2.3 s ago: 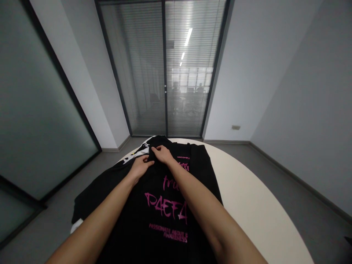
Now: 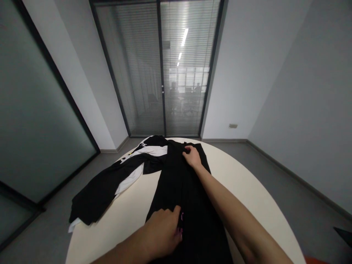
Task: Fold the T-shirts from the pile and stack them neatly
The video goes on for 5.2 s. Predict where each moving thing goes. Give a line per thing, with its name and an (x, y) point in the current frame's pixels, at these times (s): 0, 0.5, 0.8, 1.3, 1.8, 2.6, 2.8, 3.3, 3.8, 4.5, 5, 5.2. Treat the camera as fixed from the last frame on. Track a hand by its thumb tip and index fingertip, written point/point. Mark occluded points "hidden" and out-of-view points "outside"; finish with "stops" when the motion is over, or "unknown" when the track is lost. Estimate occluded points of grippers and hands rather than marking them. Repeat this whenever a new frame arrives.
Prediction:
black T-shirt with pink lettering: (183, 194) (183, 206) (183, 226) (184, 212) (185, 200) (187, 187) (186, 186) (187, 199) (189, 221) (194, 218) (193, 191) (189, 195)
left hand: (180, 241)/(180, 212) outside (167, 222)/(170, 216) (166, 213)/(166, 212) (157, 203)/(166, 192) (162, 181)/(160, 169) (163, 186)/(160, 172) (162, 196)/(158, 178) (164, 226)/(166, 210) (166, 207)/(172, 202) (172, 147)/(171, 139) (169, 153)/(170, 146)
right hand: (183, 153)/(184, 148) (183, 174)/(182, 165) (176, 221)/(175, 217) outside (187, 193)/(192, 196) (208, 177)/(212, 163) (195, 210)/(193, 190) (198, 262)/(189, 259) (209, 239)/(203, 219) (221, 217)/(218, 216) (209, 151)/(207, 149) (204, 156)/(201, 153)

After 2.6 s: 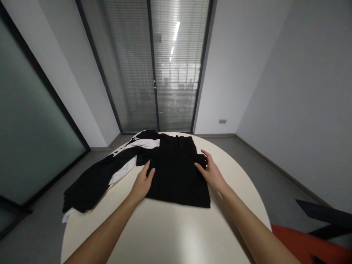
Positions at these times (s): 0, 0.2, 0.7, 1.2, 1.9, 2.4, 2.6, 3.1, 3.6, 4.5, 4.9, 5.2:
black T-shirt with pink lettering: (177, 174) (177, 173) (178, 184) (179, 202) (183, 197) (183, 176) (180, 181) (180, 180) (180, 179) (181, 192) stops
left hand: (154, 169)/(153, 160) (156, 174)/(152, 163) (154, 182)/(151, 168) (156, 207)/(159, 195) (158, 190)/(164, 186) (163, 138)/(163, 131) (162, 146)/(162, 139) (163, 147)/(160, 140) (164, 147)/(164, 144) (148, 202)/(152, 197) (156, 214)/(161, 200) (156, 192)/(154, 197)
right hand: (196, 164)/(200, 152) (184, 191)/(182, 175) (185, 232)/(179, 230) (195, 214)/(191, 199) (205, 194)/(204, 195) (198, 141)/(196, 140) (194, 147)/(191, 145) (193, 151)/(193, 145) (193, 152)/(192, 150) (217, 202)/(209, 195) (215, 208)/(206, 197) (214, 209)/(211, 206)

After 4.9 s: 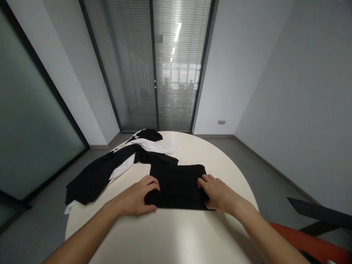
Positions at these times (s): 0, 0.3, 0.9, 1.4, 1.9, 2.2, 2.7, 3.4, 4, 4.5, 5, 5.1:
black T-shirt with pink lettering: (178, 186) (177, 187) (174, 187) (179, 194) (185, 197) (194, 190) (215, 164) (220, 158) (223, 158) stops
black Nike T-shirt: (99, 172) (99, 172) (99, 172) (99, 172) (99, 172) (99, 172) (99, 172) (99, 172) (99, 172) (101, 172) (116, 166) (124, 168)
left hand: (154, 206)/(159, 193) (155, 186)/(153, 190) (166, 178)/(167, 168) (163, 176)/(161, 180) (164, 184)/(162, 185) (173, 192)/(171, 192) (168, 189)/(171, 189) (159, 177)/(164, 173) (146, 160)/(148, 152) (153, 158)/(155, 158) (169, 168)/(170, 170) (161, 161)/(161, 160)
right hand: (210, 201)/(201, 192) (208, 202)/(206, 200) (180, 215)/(171, 184) (211, 192)/(195, 187) (201, 184)/(206, 195) (205, 172)/(205, 172) (220, 152)/(222, 152) (210, 147)/(215, 145) (193, 160)/(193, 155) (187, 167)/(186, 159) (182, 174)/(175, 168) (187, 168)/(178, 165)

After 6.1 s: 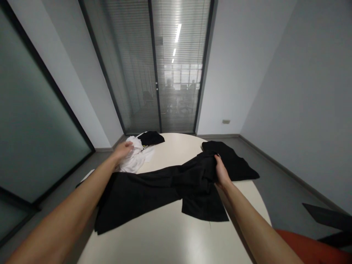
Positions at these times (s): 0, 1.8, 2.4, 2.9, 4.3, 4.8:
black Nike T-shirt: (159, 189) (156, 189) (166, 188) (163, 176) (172, 167) (173, 171)
white T-shirt: (131, 158) (121, 160) stops
left hand: (133, 144)/(131, 142) (147, 166)/(158, 162) (177, 189)/(165, 164) (145, 162)/(145, 157) (153, 171)/(160, 168) (162, 187)/(167, 178)
right hand: (213, 155)/(207, 155) (184, 179)/(182, 182) (189, 182)/(194, 157) (202, 172)/(195, 162) (213, 158)/(212, 156) (199, 171)/(195, 168)

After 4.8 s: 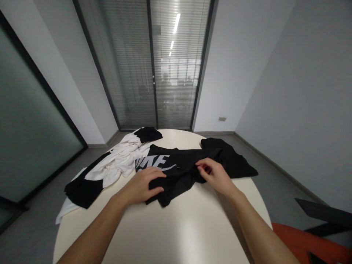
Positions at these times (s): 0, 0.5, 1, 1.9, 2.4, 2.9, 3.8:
black Nike T-shirt: (173, 170) (175, 162) (174, 168) (179, 198) (181, 211) (181, 214) (187, 200)
left hand: (162, 187)/(166, 177) (140, 158)/(139, 158) (146, 167)/(149, 164) (160, 232)/(169, 184) (162, 188)/(162, 175) (145, 169)/(145, 165) (137, 148)/(135, 147)
right hand: (200, 169)/(195, 166) (215, 158)/(211, 154) (199, 169)/(196, 160) (206, 231)/(193, 209) (196, 170)/(193, 164) (211, 163)/(213, 164) (215, 150)/(218, 148)

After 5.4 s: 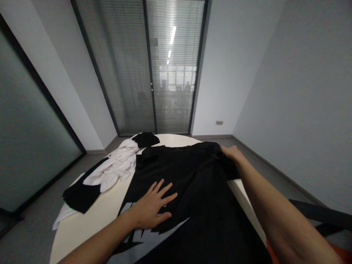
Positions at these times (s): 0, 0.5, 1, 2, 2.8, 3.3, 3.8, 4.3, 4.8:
black Nike T-shirt: (187, 202) (181, 190) (179, 195) (180, 201) stops
left hand: (168, 215)/(177, 194) (192, 262)/(208, 224) outside/(221, 237) (155, 171)/(153, 162) (157, 174)/(156, 165) stops

